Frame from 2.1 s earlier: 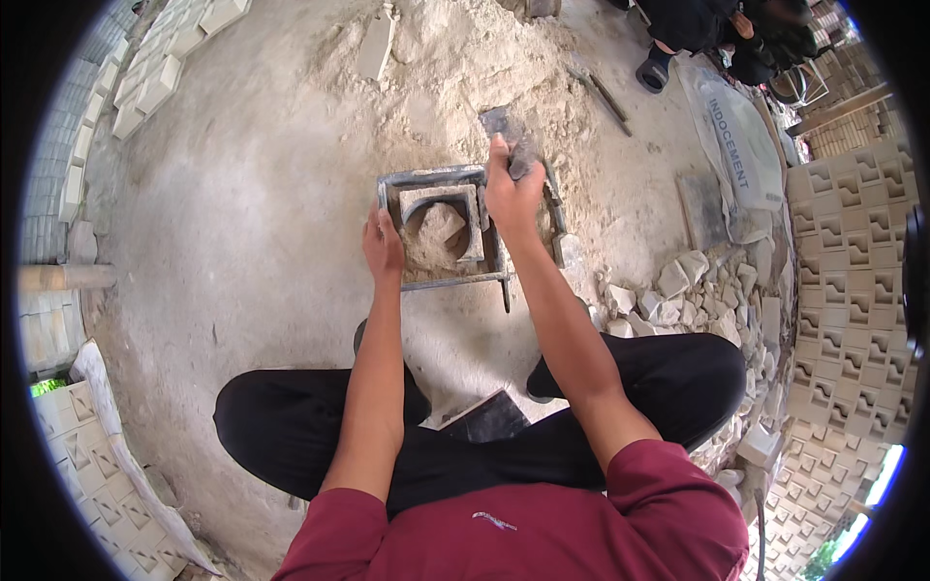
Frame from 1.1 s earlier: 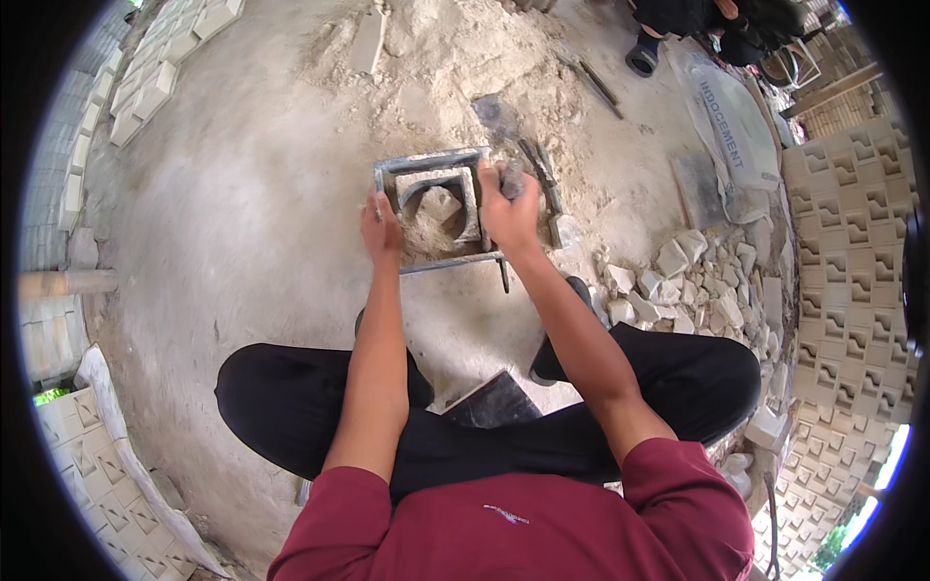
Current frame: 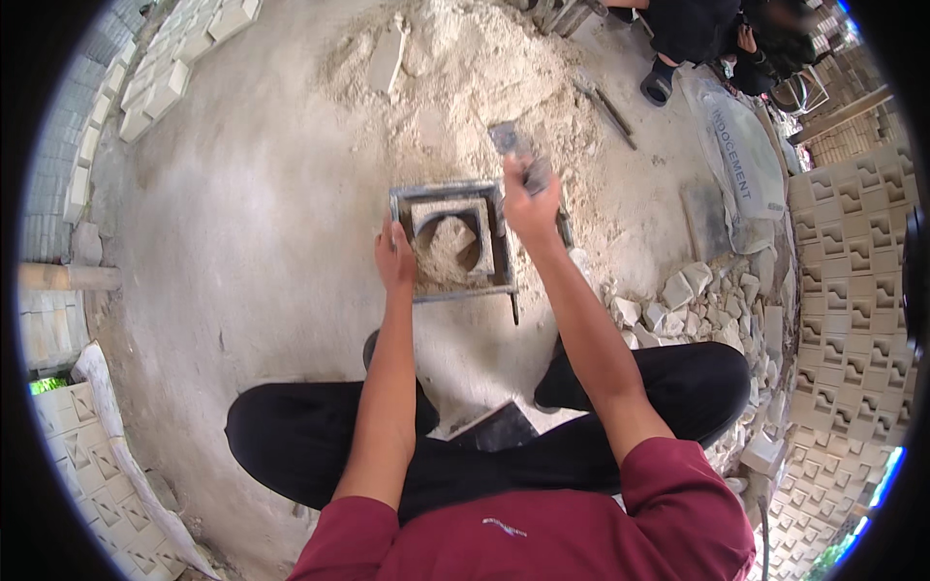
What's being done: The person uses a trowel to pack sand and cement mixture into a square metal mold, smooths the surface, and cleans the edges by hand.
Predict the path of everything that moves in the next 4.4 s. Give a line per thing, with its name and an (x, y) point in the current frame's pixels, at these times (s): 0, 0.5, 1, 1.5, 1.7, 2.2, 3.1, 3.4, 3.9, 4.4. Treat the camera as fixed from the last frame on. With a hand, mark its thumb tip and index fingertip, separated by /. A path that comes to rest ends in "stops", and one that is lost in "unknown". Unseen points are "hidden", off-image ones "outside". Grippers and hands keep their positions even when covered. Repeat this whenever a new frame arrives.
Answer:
metal tamping tool: (530, 184) (538, 157) (530, 168) (525, 198) (533, 220) (547, 227) (546, 188) (536, 164) (535, 155) (521, 185)
right hand: (508, 159)/(508, 181) (512, 129)/(515, 158) (502, 140)/(503, 167) (502, 176)/(504, 205) (513, 192)/(510, 218) (525, 197)/(522, 226) (526, 161)/(528, 190) (513, 138)/(515, 165) (512, 136)/(510, 159) (499, 157)/(496, 178)

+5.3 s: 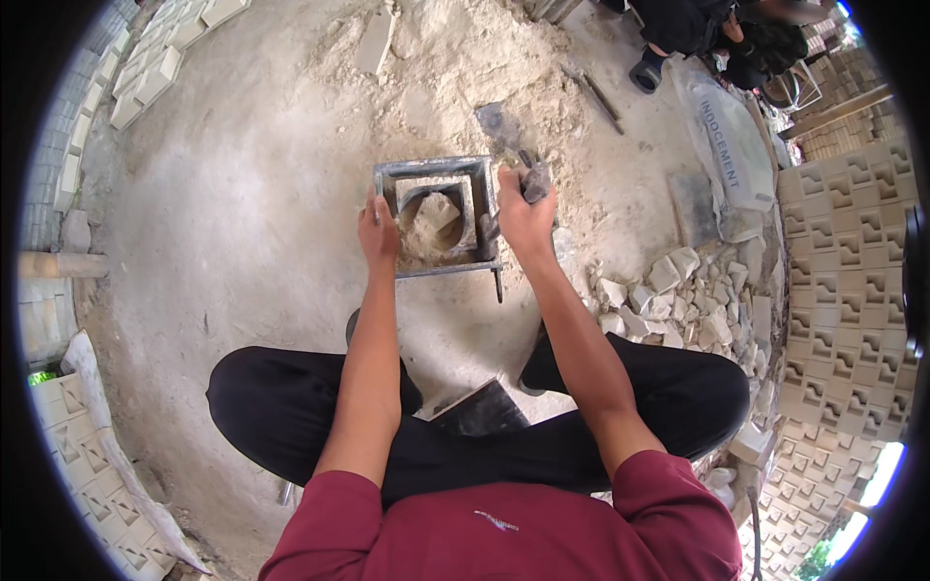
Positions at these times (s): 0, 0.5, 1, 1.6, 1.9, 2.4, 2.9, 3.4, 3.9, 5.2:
metal tamping tool: (527, 193) (527, 191) (525, 170) (512, 120) (512, 103) (483, 109) (495, 111) (486, 117) (468, 116) (469, 106)
right hand: (504, 169)/(505, 194) (509, 165)/(511, 190) (506, 139)/(500, 168) (496, 94)/(489, 130) (491, 82)/(480, 116) (456, 114)/(447, 126) (465, 100)/(468, 123) (452, 105)/(466, 126) (434, 109)/(451, 123) (436, 106)/(451, 121)

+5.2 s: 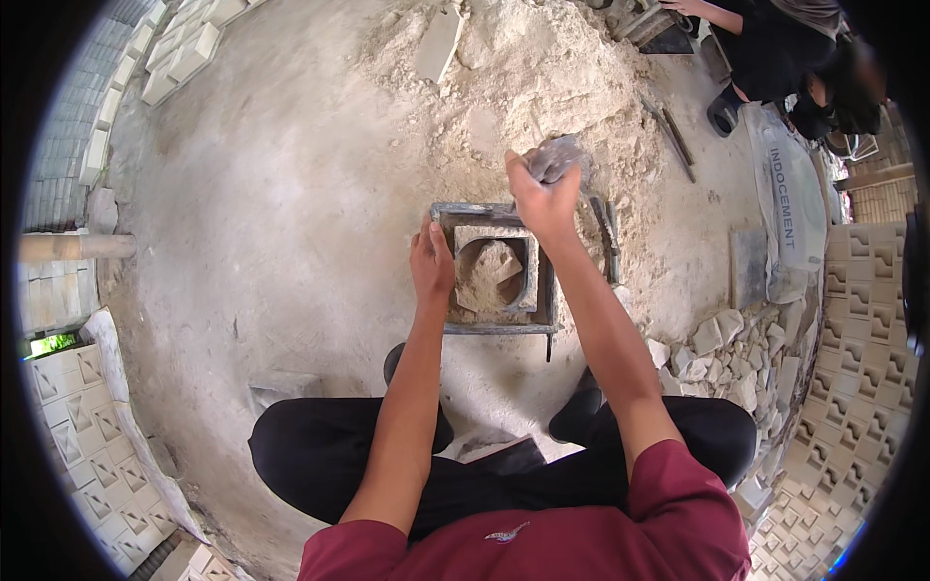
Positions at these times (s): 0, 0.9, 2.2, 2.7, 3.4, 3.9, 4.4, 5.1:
metal tamping tool: (548, 166) (487, 172) (474, 177) (481, 150) (531, 189) (573, 197) (571, 205) (506, 208)
left hand: (434, 227)/(433, 213) (424, 231)/(428, 222) (425, 238)/(433, 234) (421, 245)/(432, 248) (423, 242)/(431, 245) stops
right hand: (508, 157)/(525, 181) (446, 167)/(461, 186) (418, 175)/(455, 200) (429, 157)/(449, 174) (477, 186)/(501, 209) (514, 193)/(535, 218) (525, 196)/(545, 224) (457, 200)/(479, 224)

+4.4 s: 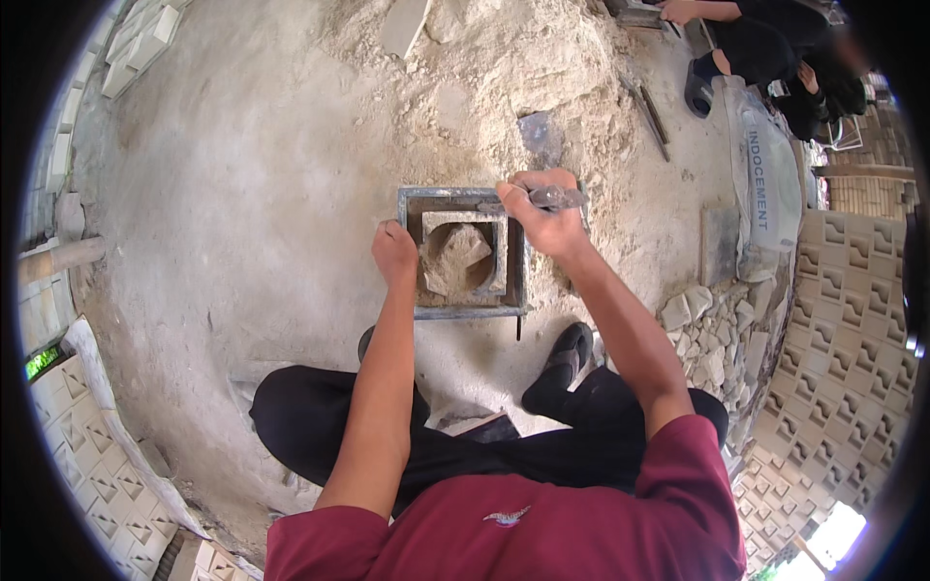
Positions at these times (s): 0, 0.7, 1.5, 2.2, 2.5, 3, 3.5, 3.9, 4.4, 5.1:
metal tamping tool: (548, 199) (480, 203) (465, 188) (465, 166) (486, 171) (530, 170) (543, 168) (519, 185) (466, 191) (440, 165)
right hand: (500, 189)/(520, 218) (429, 196)/(453, 219) (410, 184)/(429, 205) (418, 170)/(434, 191) (440, 173)/(460, 191) (490, 174)/(500, 192) (498, 168)/(514, 190) (468, 177)/(492, 194) (421, 182)/(438, 197) (397, 170)/(422, 186)

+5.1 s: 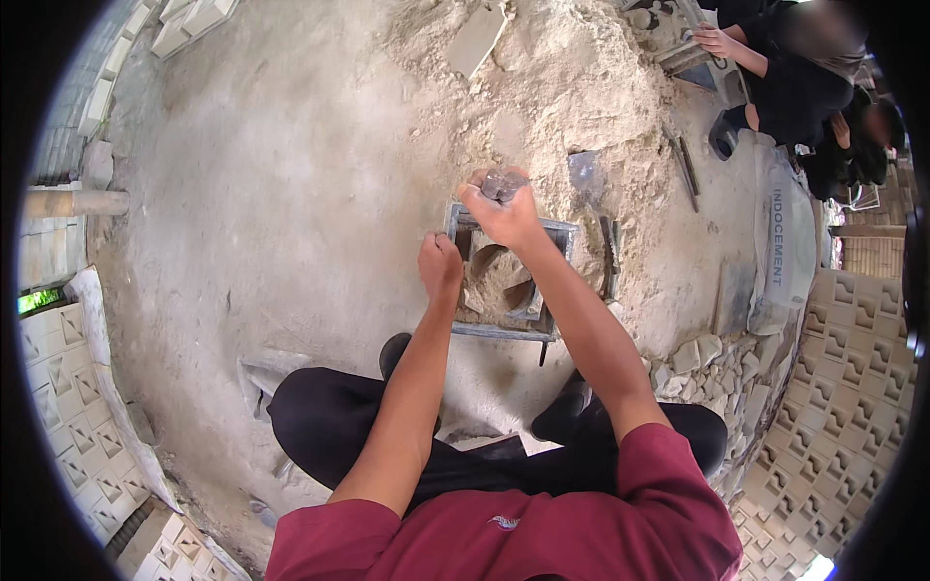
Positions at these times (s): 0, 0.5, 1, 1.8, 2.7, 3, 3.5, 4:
metal tamping tool: (501, 189) (499, 202) (500, 202) (507, 211) (564, 218) (582, 222) (599, 234) (596, 224)
right hand: (461, 186)/(481, 205) (456, 205)/(477, 218) (458, 198)/(477, 219) (465, 203)/(480, 219) (521, 207)/(533, 224) (545, 209)/(550, 225) (560, 219)/(564, 233) (551, 213)/(572, 233)

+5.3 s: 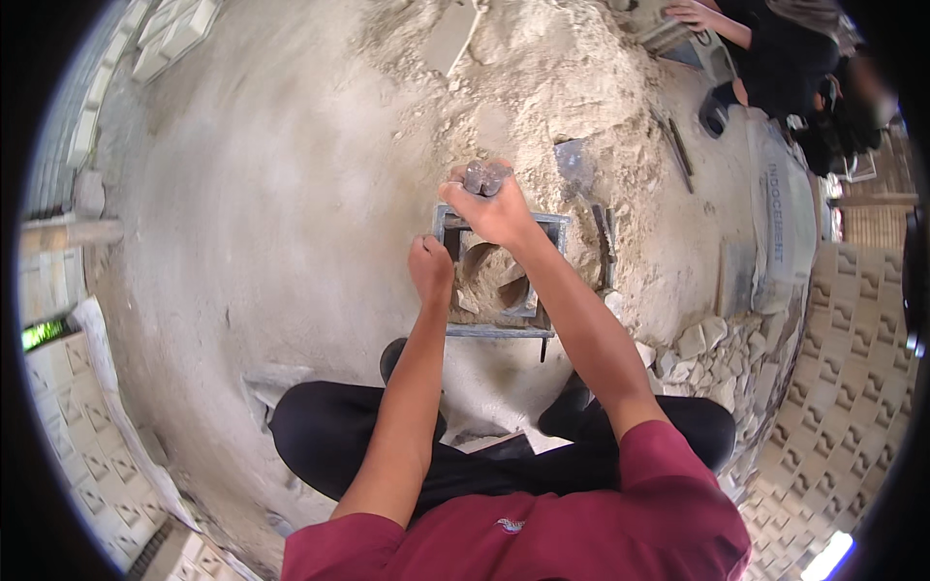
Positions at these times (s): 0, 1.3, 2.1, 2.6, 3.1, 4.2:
metal tamping tool: (484, 182) (506, 198) (562, 227) (599, 246) (589, 237) (505, 252)
left hand: (429, 238)/(434, 241) (429, 237)/(434, 244) (425, 238)/(428, 245) (424, 236)/(427, 242) (428, 236)/(432, 242) (399, 238)/(433, 236)
right hand: (446, 191)/(463, 207) (463, 209)/(487, 222) (517, 223)/(530, 237) (562, 229)/(569, 246) (544, 222)/(547, 236) (499, 194)/(491, 247)

